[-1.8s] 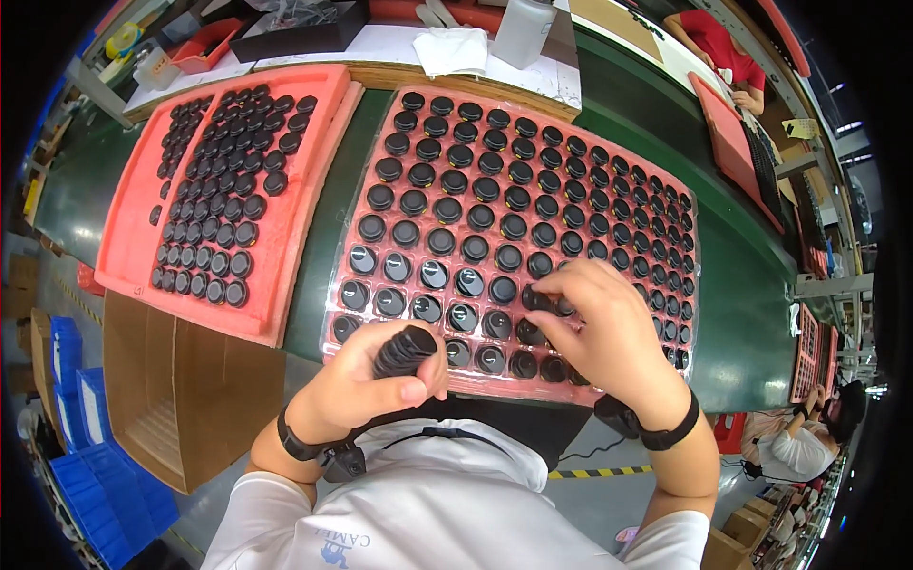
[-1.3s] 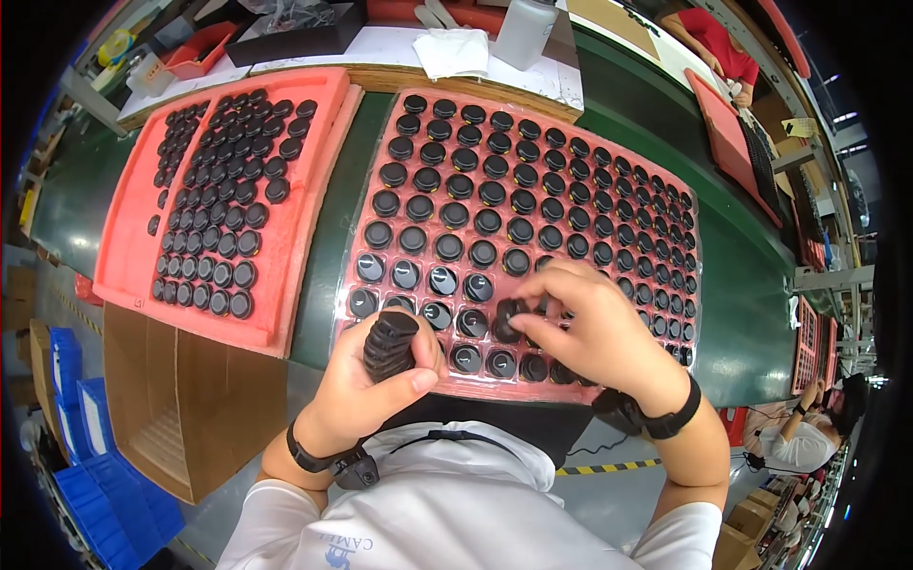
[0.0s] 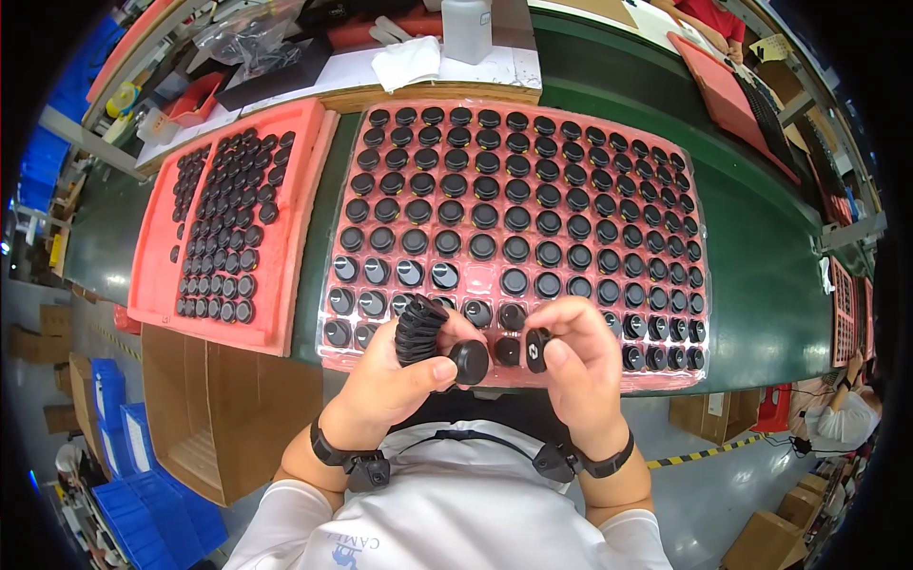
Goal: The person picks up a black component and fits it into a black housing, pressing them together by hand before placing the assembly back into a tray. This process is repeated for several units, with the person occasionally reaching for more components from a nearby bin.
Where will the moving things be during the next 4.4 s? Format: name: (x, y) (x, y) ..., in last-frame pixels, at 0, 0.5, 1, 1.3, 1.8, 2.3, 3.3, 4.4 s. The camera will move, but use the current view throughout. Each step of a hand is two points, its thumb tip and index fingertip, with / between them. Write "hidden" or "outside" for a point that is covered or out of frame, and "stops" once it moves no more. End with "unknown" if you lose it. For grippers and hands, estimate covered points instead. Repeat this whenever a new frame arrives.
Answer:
stack of black oval caps: (419, 331) (431, 344) (431, 339) (428, 344) (424, 349) (418, 341) (399, 368) (392, 366)
round black housing: (469, 362) (479, 371) (477, 367) (479, 369) (475, 371) (468, 368) (481, 280) (479, 280)
black oval cap with logo: (536, 349) (491, 369) hidden hidden hidden (481, 370) (482, 277) (479, 278)
left hand: (449, 372)/(476, 337) (481, 386)/(481, 344) (481, 384)/(482, 340) (479, 386)/(481, 340) (474, 392)/(476, 344) (465, 375)/(461, 325) (385, 337)/(427, 393) (372, 344)/(427, 383)
right hand: (545, 344)/(530, 313) (498, 366)/(497, 333) (508, 359)/(504, 332) (506, 360)/(503, 333) (493, 364)/(490, 334) (478, 392)/(491, 350) (498, 291)/(503, 270) (532, 292)/(532, 267)

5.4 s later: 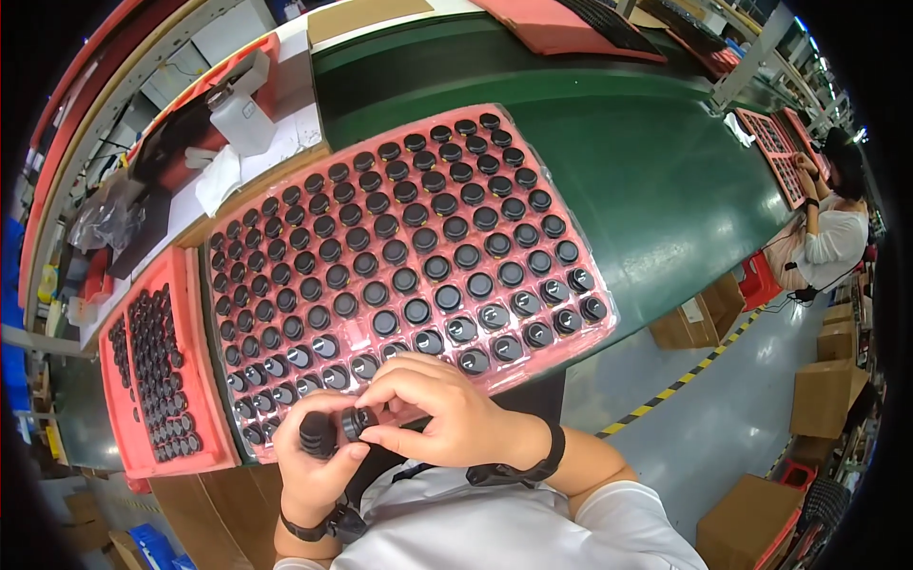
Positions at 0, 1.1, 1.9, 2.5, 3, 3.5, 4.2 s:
stack of black oval caps: (318, 433) (298, 426) (295, 451) (298, 454) (291, 447) (303, 448) (313, 442)
round black housing: (354, 423) (330, 421) (320, 434) (318, 442) (318, 433) (356, 353) (343, 340)
black oval cap with logo: hidden (369, 407) (339, 421) (329, 438) (333, 427) (365, 347) (348, 337)
left hand: (374, 445)/(343, 400) (343, 440)/(331, 397) (344, 454)/(315, 417) (346, 456)/(316, 419) (338, 458)/(309, 409) (312, 475)/(341, 428) (290, 421)/(344, 455)
right hand: (374, 429)/(367, 402) (370, 388)/(361, 382) (333, 416)/(330, 394) (331, 431)/(333, 395) (339, 454)/(333, 405) (379, 359)/(367, 330) (359, 352)/(346, 329)

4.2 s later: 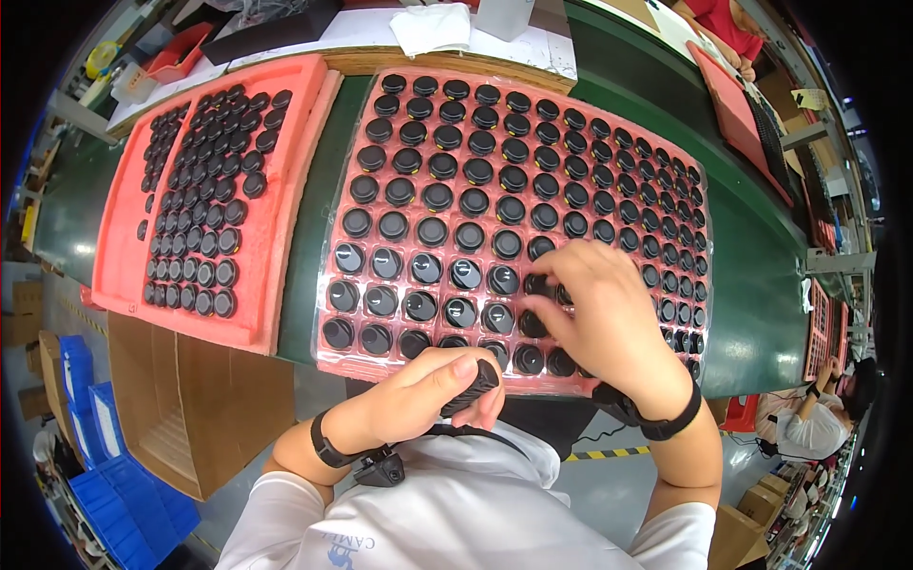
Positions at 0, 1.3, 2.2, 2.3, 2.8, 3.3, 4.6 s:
stack of black oval caps: (469, 386) (472, 378) (472, 389) (477, 393) (472, 393) (471, 407) (459, 381)
black oval cap with logo: hidden hidden (551, 375) (549, 378) (554, 379) (549, 390) (530, 390)
left hand: (469, 355)/(487, 410) (529, 413)/(520, 346) (529, 404)/(531, 349) (533, 411)/(529, 353) (529, 410)/(536, 356) (523, 417)/(539, 367) (514, 417)/(504, 352)
right hand: (542, 305)/(545, 276) (542, 388)/(543, 358) (553, 387)/(560, 356) (549, 379)/(553, 352) (571, 378)/(579, 351) (548, 391)/(565, 358) (528, 409)/(544, 370)

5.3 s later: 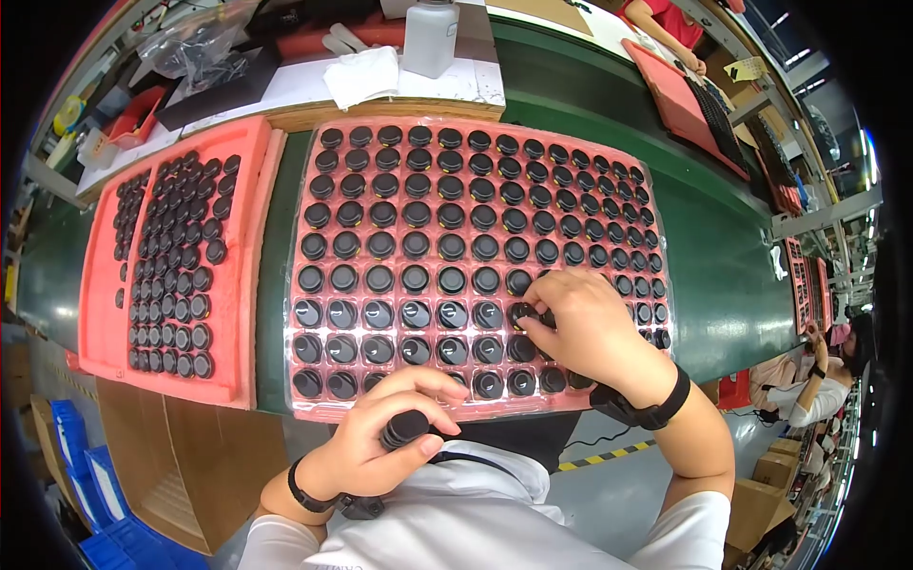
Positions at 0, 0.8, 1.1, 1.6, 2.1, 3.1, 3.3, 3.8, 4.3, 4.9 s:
stack of black oval caps: (404, 429) (473, 448) (486, 453) (446, 431) (432, 405) (422, 409) (418, 414) (425, 432) (416, 433) (456, 493)
round black housing: (554, 315) (554, 315) (554, 315) (554, 314) (513, 402) (482, 405) (480, 403) (485, 402) (484, 411) (513, 464)
black oval cap with logo: hidden hidden hidden (579, 315) (568, 336) (534, 396) (532, 397) (498, 397) (538, 391) (538, 399)
left hand: (446, 442)/(452, 418) (490, 468)/(510, 423) (502, 472)/(507, 445) (482, 457)/(474, 445) (484, 430)/(488, 391) (482, 434)/(477, 386) (481, 431)/(478, 384) (485, 431)/(475, 385) (486, 439)/(474, 388) (495, 473)/(515, 445)
right hand: (534, 322)/(537, 301) (504, 473)/(485, 433) (517, 467)/(499, 431) (568, 324)/(573, 299) (534, 407)/(534, 378) (563, 384)/(518, 371) (547, 398)/(527, 366) (506, 398)/(503, 372) (562, 366)/(532, 370) (566, 387)/(538, 377)

